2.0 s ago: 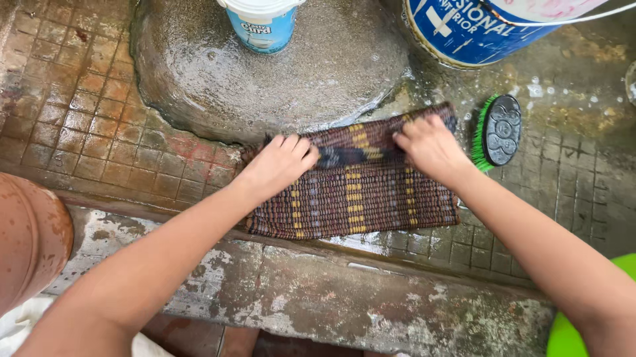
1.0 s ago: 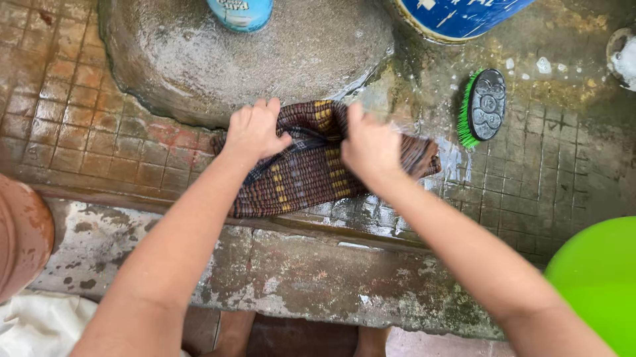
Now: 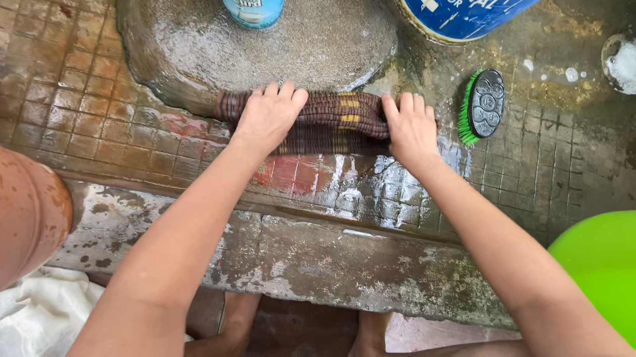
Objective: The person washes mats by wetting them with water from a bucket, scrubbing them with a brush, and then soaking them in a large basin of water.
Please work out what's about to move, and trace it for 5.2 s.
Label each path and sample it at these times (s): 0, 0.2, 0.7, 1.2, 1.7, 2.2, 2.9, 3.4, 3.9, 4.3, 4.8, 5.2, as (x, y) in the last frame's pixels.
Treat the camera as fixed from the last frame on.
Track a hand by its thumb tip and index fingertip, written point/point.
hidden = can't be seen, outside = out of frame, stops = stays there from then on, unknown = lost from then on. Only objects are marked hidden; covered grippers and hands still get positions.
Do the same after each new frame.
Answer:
brown striped woven mat: (323, 122) (330, 124) (330, 129) (334, 153) (339, 152) (338, 138) (325, 171) (320, 129) (401, 141) (405, 160) (349, 222) (308, 160)
left hand: (286, 117)/(293, 102) (294, 153)/(290, 125) (294, 146)/(305, 102) (335, 187)/(331, 138) (335, 159)/(328, 134) (336, 128)/(322, 124) (310, 131)/(295, 162) (320, 125)/(336, 112) (406, 165)/(405, 146) (408, 164)/(378, 79) (271, 153)/(393, 133) (205, 110)/(271, 79)
right hand: (400, 136)/(389, 99) (387, 124)/(376, 92) (381, 148)/(371, 101) (343, 184)/(353, 133) (340, 157)/(355, 141) (341, 126)/(355, 126) (346, 205)/(345, 169) (372, 78)/(381, 41) (426, 61)/outside (376, 86)/outside (321, 312)/(283, 348) (402, 226)/(451, 165)

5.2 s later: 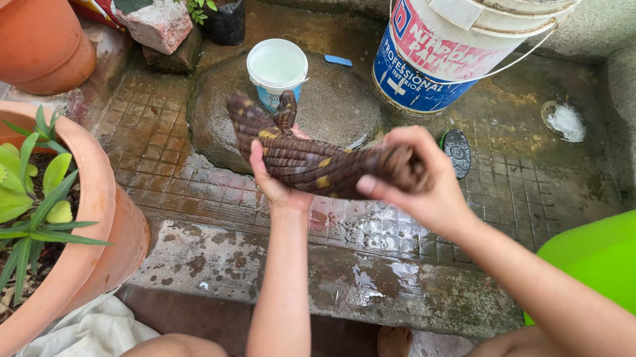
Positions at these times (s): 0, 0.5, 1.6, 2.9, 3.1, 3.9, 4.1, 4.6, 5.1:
brown striped woven mat: (313, 164) (366, 142) (311, 157) (367, 152) (370, 148) (377, 179) (348, 183) (325, 116) (448, 167)
left hand: (252, 144)/(290, 129) (391, 174)/(386, 147) (287, 119)/(313, 98) (381, 177)/(344, 138) (376, 183)/(345, 137) (311, 166)/(369, 179) (273, 159)/(333, 141) (355, 145)/(353, 118) (411, 248)/(421, 209)
right hand: (367, 185)/(384, 147) (386, 154)/(372, 162) (403, 118)/(363, 148) (397, 79)/(423, 69) (442, 71)/(430, 58) (364, 198)/(378, 156) (356, 227)/(371, 179) (420, 120)/(405, 136) (394, 183)/(377, 177)

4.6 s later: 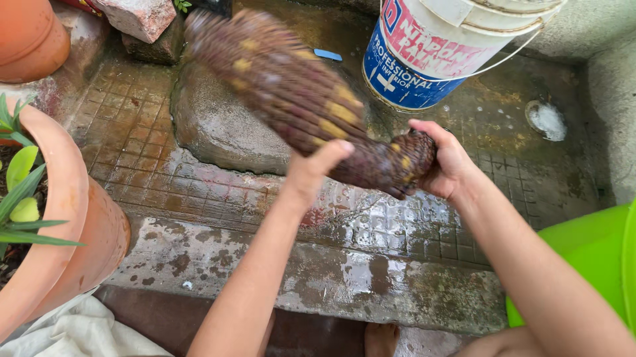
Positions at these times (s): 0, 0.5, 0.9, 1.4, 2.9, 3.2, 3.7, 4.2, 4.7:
brown striped woven mat: (318, 114) (441, 167) (436, 201) (340, 145) (343, 162) (351, 159) (337, 152) (302, 166) (301, 162)
left hand: (349, 146)/(347, 117) (403, 252)/(415, 212) (381, 258)/(381, 219) (360, 113)/(357, 110) (366, 172)/(356, 144) (329, 174)/(311, 170) (305, 154)/(302, 157) (291, 173)/(282, 168) (326, 192)/(324, 172)
right hand: (415, 120)/(399, 136) (387, 184)/(370, 177) (343, 174)/(349, 178) (418, 124)/(391, 136) (378, 191)/(388, 190) (376, 202)/(404, 186) (376, 176)/(379, 169) (325, 217)/(338, 201) (341, 201)/(347, 204)

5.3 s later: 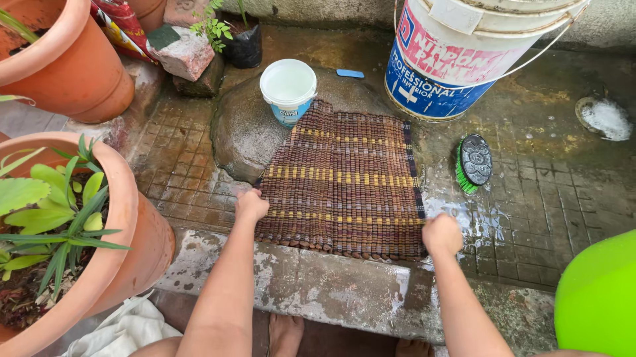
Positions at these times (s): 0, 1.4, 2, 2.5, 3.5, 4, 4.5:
small blue and white curd tub: (288, 90) (292, 115) (341, 85) (360, 118) (408, 66) hidden hidden
left hand: (265, 202)/(259, 192) (272, 98)/(261, 94) (315, 75)/(296, 71) (341, 105)/(336, 113) (357, 121)/(360, 124) (335, 148)/(329, 147) (380, 111)/(376, 118)
right hand: (427, 220)/(437, 223) (341, 240)/(351, 240) (381, 115)/(384, 121) (390, 119)/(392, 119) (442, 39)/(444, 22) unknown

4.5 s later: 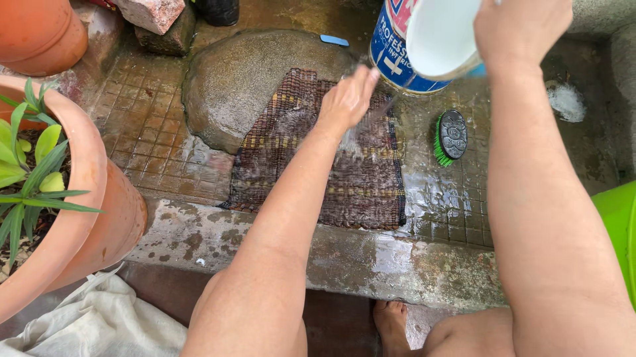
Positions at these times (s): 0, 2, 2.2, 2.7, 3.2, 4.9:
small blue and white curd tub: hidden outside hidden hidden hidden (402, 110)
left hand: (368, 77)/(362, 85) (342, 212)/(309, 160) (341, 215)/(308, 164) (342, 214)/(310, 160) (343, 212)/(313, 158) (363, 78)/(371, 97)

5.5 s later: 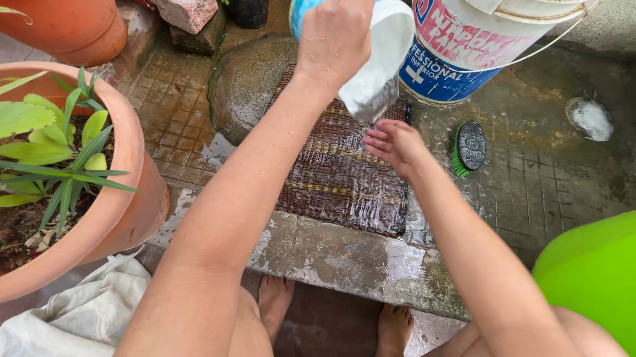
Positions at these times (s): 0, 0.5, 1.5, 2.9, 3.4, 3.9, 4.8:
brown striped woven mat: (338, 164) (338, 164) (340, 157) (358, 135) (381, 71) (344, 100) (344, 165)
small blue and white curd tub: (373, 52) (303, 67) (241, 80) (227, 68) stops
right hand: (378, 126)/(376, 122) (341, 83)/(334, 81) (418, 175)/(427, 173) (367, 174)/(396, 111) (431, 74)/(451, 60) (382, 158)/(369, 134) (405, 174)/(425, 167)

